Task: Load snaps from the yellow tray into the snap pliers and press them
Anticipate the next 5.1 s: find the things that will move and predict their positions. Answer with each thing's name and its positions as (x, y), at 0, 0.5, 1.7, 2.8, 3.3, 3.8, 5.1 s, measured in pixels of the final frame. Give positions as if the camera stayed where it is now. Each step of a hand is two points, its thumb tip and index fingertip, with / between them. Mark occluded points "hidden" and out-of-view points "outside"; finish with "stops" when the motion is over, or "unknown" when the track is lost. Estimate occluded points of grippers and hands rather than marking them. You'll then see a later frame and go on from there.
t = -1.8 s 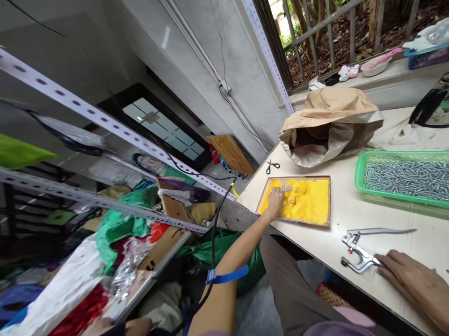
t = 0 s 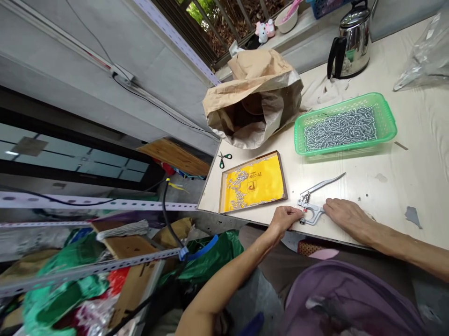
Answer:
silver snap pliers: (314, 207) (313, 208) (326, 208) (313, 205) (310, 204) (312, 209) (313, 207)
left hand: (307, 211)/(302, 215) (307, 214)/(304, 219) (325, 215)/(330, 195) (349, 227)/(346, 209) (270, 205)/(274, 201) (262, 197)/(264, 201) (291, 209)/(291, 210)
right hand: (332, 209)/(327, 215) (331, 211)/(326, 215) (336, 212)/(320, 188) (330, 174)/(331, 177) (291, 206)/(297, 212) (344, 158)/(338, 146) (339, 212)/(333, 219)

